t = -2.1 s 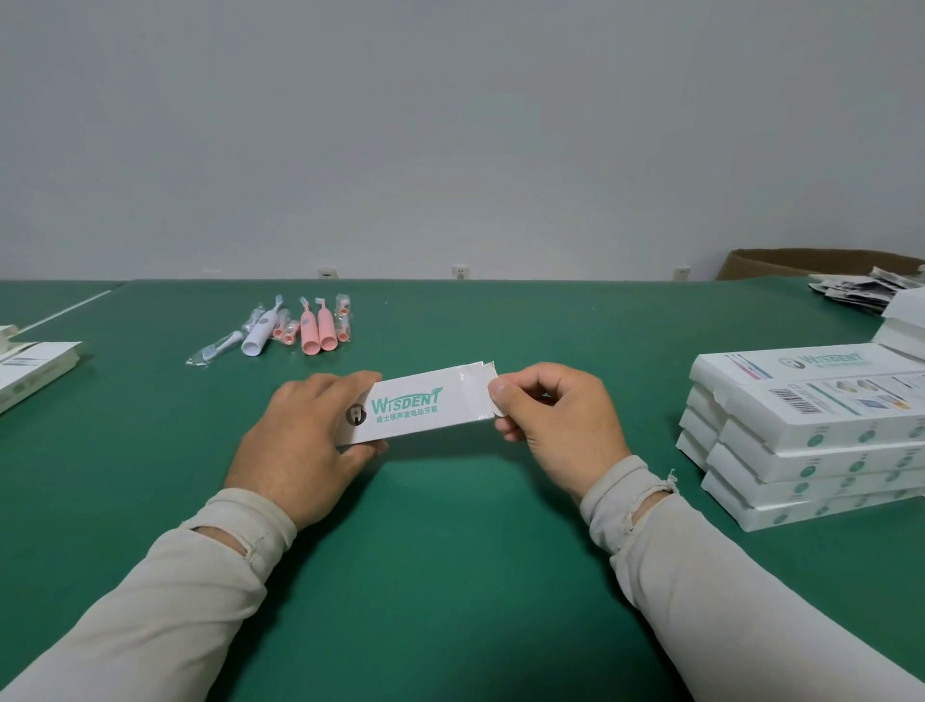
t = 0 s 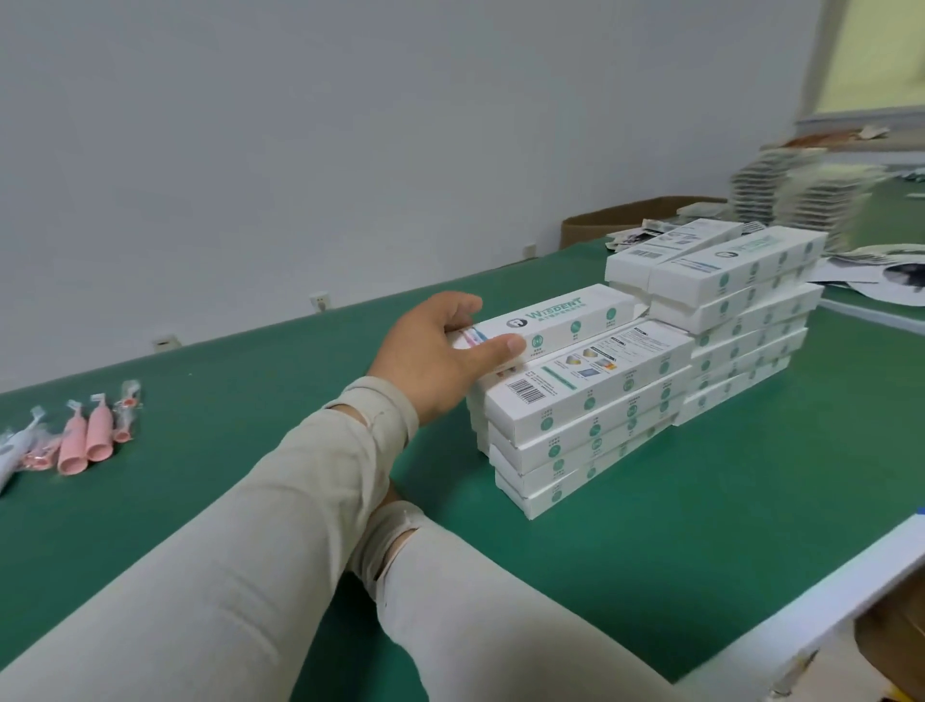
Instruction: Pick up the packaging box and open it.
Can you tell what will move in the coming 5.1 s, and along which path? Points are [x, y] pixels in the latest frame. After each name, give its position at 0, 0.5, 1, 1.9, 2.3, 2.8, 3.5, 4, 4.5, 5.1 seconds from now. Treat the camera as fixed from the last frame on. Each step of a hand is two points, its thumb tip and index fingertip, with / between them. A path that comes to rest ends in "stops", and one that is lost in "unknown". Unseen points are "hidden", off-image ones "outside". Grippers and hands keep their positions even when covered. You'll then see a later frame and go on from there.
white Wisdent toothbrush box: [546, 323] [474, 350] stops
white Wisdent toothbrush box: outside outside outside outside outside outside outside outside outside [66, 542]
left hand: [515, 336]/[486, 304] [13, 562]/[7, 543] outside outside outside/[116, 468] outside/[44, 509] [26, 487]/[107, 490] [11, 489]/[100, 484] [54, 488]/[144, 491] [78, 589]/[55, 526]

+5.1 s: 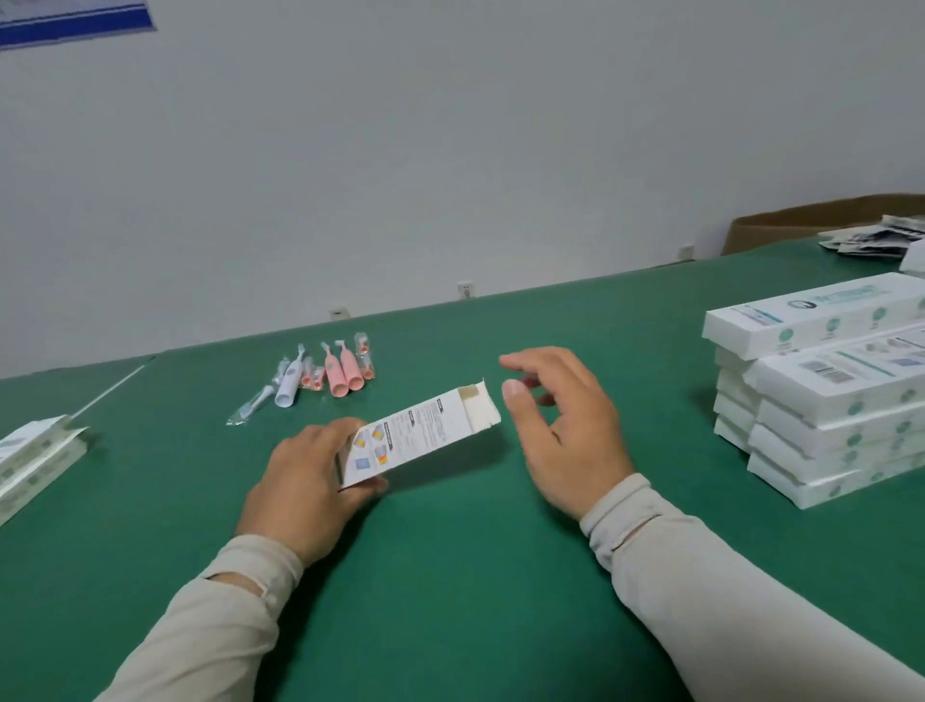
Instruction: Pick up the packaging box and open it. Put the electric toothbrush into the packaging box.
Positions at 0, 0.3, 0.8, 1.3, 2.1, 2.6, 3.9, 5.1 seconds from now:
white Wisdent toothbrush box: [412, 434] [414, 444] [253, 383] [231, 387] [332, 398] [413, 404] [415, 419] [419, 426]
pink electric toothbrush: [350, 368] [350, 368] [350, 368] [355, 373] [505, 470] [534, 479] [531, 380] [487, 420]
wrapped pink brush head: [361, 344] [361, 344] [361, 344] [395, 362] [477, 404] [520, 427] stops
left hand: [384, 478]/[369, 427] [393, 486]/[378, 431] [245, 435]/[214, 413] [230, 433]/[189, 414] [320, 449]/[293, 414] [392, 454]/[360, 413] [395, 463]/[375, 419] [401, 469]/[377, 426]
right hand: [515, 380]/[499, 369] [493, 428]/[474, 406] [388, 372]/[389, 342] [346, 361]/[337, 343] [485, 444]/[477, 450] [507, 467]/[551, 462] [521, 376]/[523, 385] [512, 415]/[500, 406]

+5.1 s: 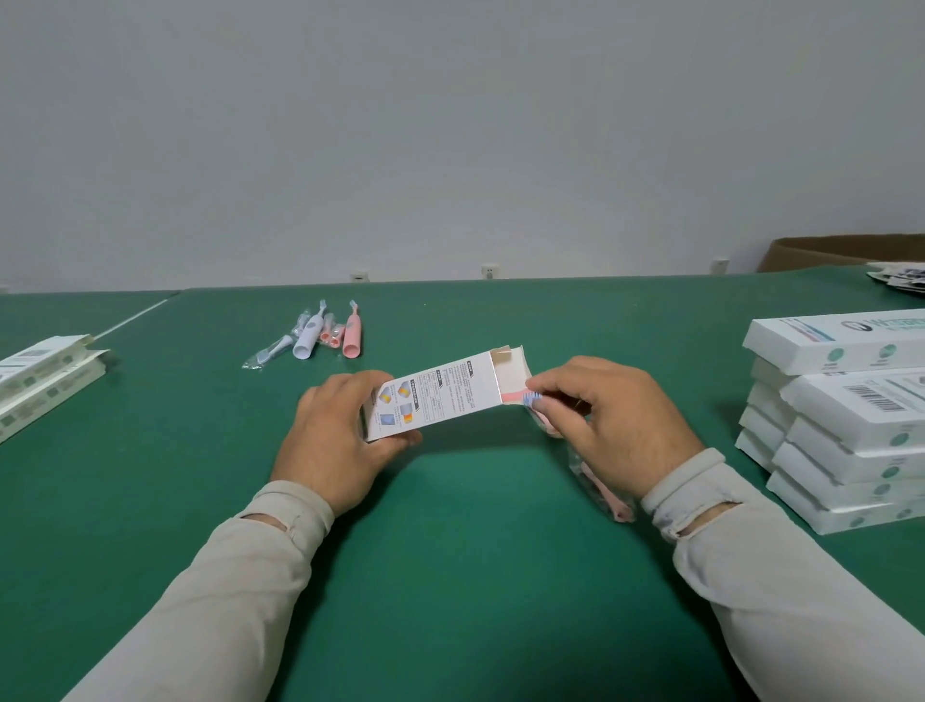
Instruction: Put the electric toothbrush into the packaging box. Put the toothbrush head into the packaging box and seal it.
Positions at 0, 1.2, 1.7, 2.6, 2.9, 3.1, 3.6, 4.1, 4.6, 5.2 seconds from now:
white Wisdent toothbrush box: [437, 394] [444, 393] [433, 389] [434, 383] [441, 388] [446, 396] [456, 402] [459, 412] [470, 433] [443, 381]
wrapped pink brush head: [603, 489] [603, 489] [603, 489] [568, 377] [578, 377] [582, 350] [562, 373] [548, 380] hidden hidden
left hand: [413, 433]/[395, 388] [428, 441]/[417, 389] [403, 428]/[389, 382] [409, 426]/[394, 381] [412, 429]/[397, 381] [418, 437]/[408, 387] [427, 441]/[418, 391] [426, 444]/[416, 392] [432, 456]/[432, 401] [423, 433]/[405, 387]
right hand: [536, 396]/[524, 385] [516, 395]/[510, 358] [603, 371]/[606, 379] [556, 378]/[555, 335] [570, 362]/[571, 348] [575, 349]/[593, 336] [541, 365]/[554, 367] [543, 381]/[561, 391] [523, 443]/[495, 463] [529, 396]/[523, 409]

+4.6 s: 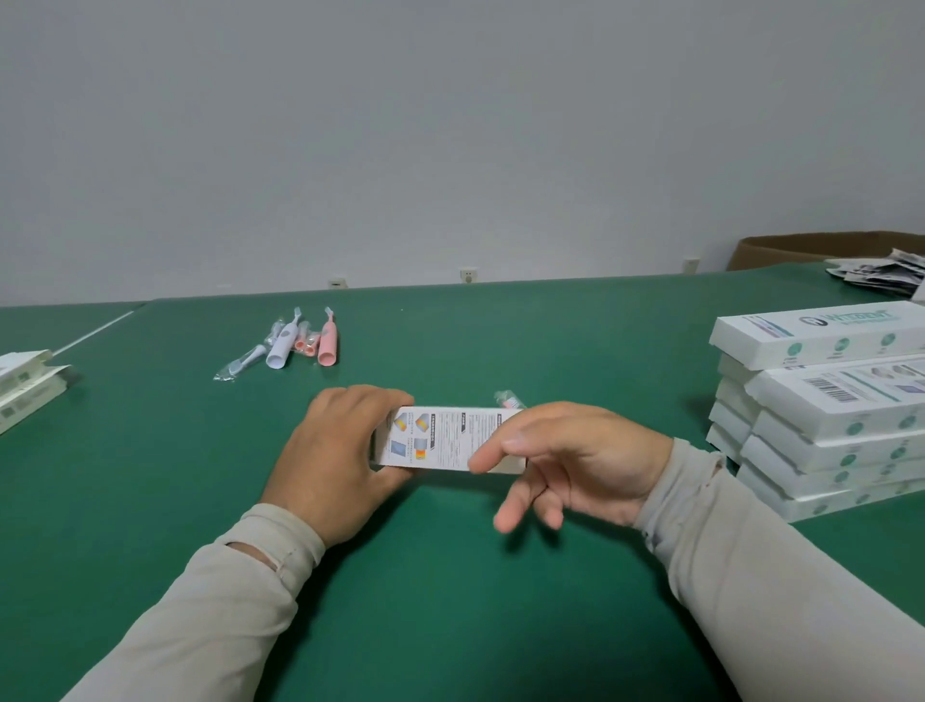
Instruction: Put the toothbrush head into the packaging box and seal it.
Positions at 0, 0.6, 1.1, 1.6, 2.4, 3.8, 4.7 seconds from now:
white Wisdent toothbrush box: [447, 439] [420, 388] [423, 400] [432, 419] [406, 384] [426, 396] [434, 413]
wrapped pink brush head: [509, 401] [509, 401] [509, 401] [509, 405] [509, 409] [526, 354] hidden
left hand: [410, 463]/[409, 408] [401, 440]/[381, 395] [398, 442]/[382, 394] [412, 463]/[402, 409] [386, 426]/[366, 387] [402, 438]/[385, 391] [402, 452]/[397, 398]
right hand: [498, 448]/[471, 469] [504, 399]/[499, 413] [515, 391]/[499, 368] [505, 445]/[489, 360] [512, 406]/[526, 427] [548, 339]/[570, 338] [454, 452]/[440, 418]

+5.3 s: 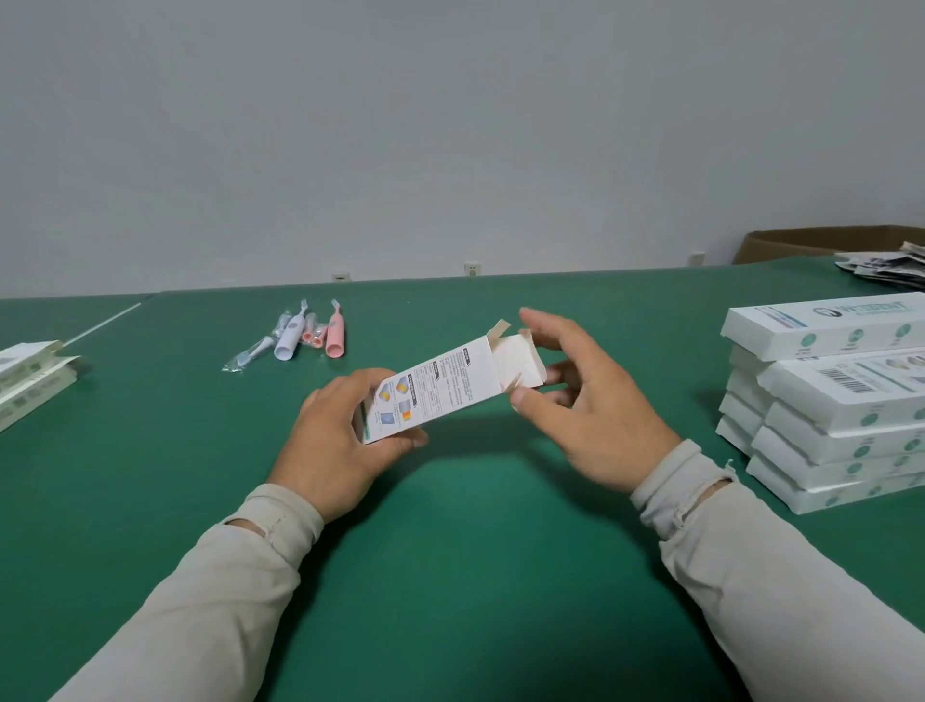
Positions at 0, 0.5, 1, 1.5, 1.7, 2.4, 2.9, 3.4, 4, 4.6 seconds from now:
white Wisdent toothbrush box: [435, 388] [438, 390] [398, 409] [381, 406] [382, 406] [386, 407] stops
left hand: [422, 438]/[405, 388] [428, 437]/[408, 389] [460, 423]/[435, 358] [451, 419]/[427, 364] [452, 420]/[429, 366] [455, 422]/[432, 363] [456, 424]/[433, 364] [456, 424]/[449, 341] [461, 430]/[449, 352] [459, 418]/[448, 342]
right hand: [513, 389]/[513, 322] [515, 374]/[498, 345] [461, 408]/[463, 359] [488, 382]/[485, 378] [480, 384]/[482, 383] [477, 400]/[453, 372] [480, 388]/[501, 338] [490, 380]/[488, 339] [477, 398]/[464, 355] [481, 390]/[463, 360]

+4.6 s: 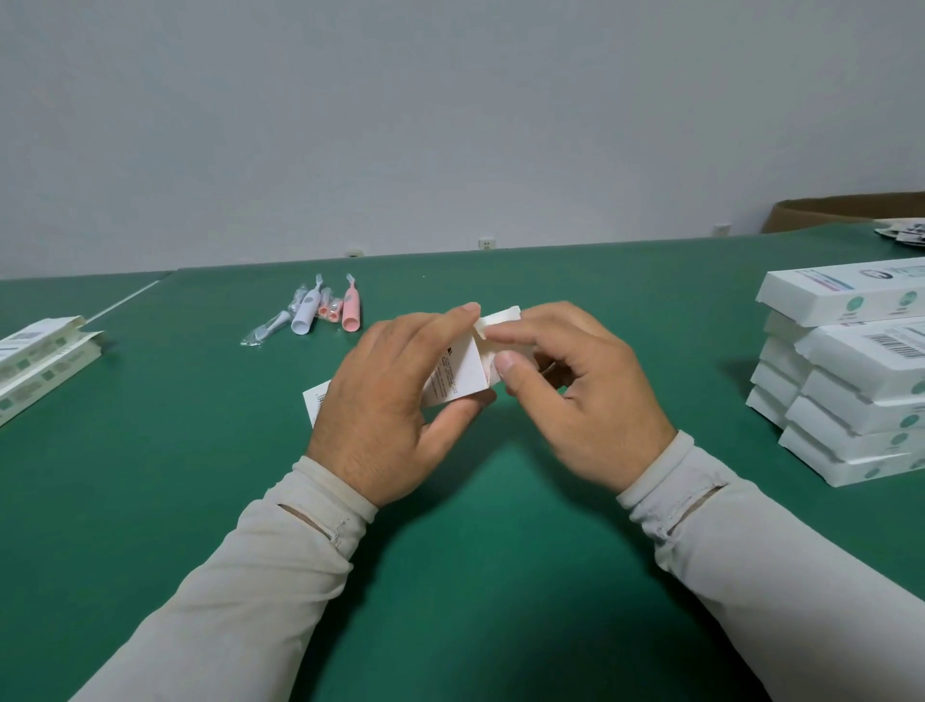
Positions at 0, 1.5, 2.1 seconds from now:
white Wisdent toothbrush box: [409, 379] [398, 386] [504, 347]
left hand: [480, 387]/[469, 309] [479, 384]/[459, 314] [435, 394]/[426, 346]
right hand: [504, 357]/[484, 326] [469, 376]/[485, 377] [604, 323]/[605, 337]

